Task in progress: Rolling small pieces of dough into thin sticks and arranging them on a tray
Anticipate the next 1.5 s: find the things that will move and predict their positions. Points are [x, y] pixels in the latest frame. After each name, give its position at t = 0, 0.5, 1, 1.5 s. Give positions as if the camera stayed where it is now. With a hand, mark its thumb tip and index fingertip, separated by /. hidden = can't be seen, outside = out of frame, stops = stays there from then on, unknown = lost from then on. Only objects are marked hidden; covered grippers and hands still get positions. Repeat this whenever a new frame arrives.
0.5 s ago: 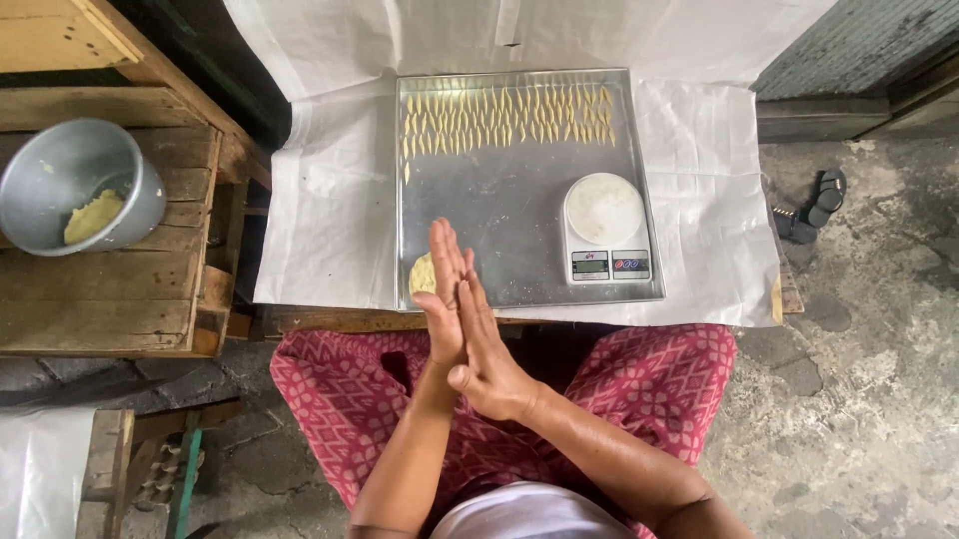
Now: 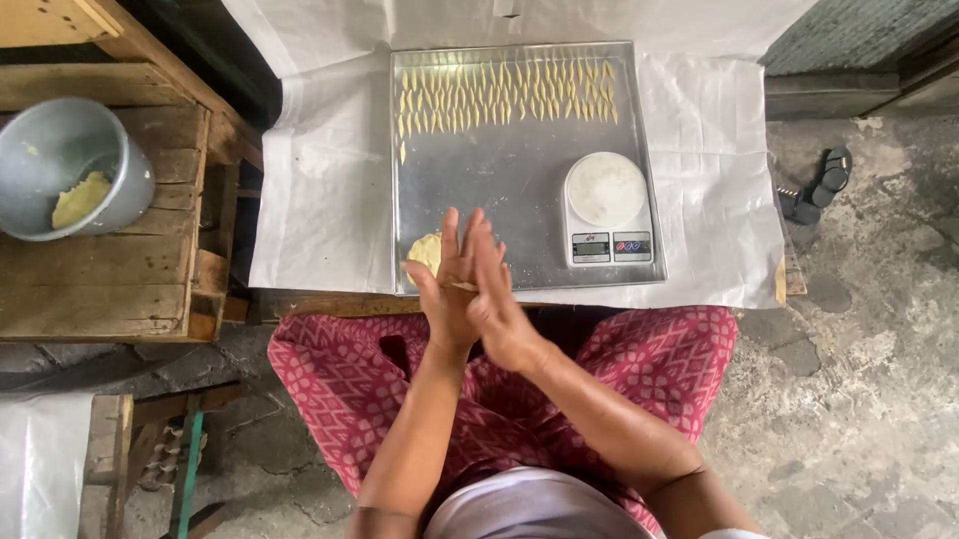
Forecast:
small rolled dough stick: [466, 286] [481, 288] [443, 184] [427, 160]
left hand: [400, 273]/[451, 208] [405, 255]/[446, 215] [463, 260]/[442, 244] [469, 261]/[453, 247]
right hand: [476, 298]/[480, 223] [464, 288]/[457, 283] [444, 185]/[446, 186] [425, 159]/[428, 159]

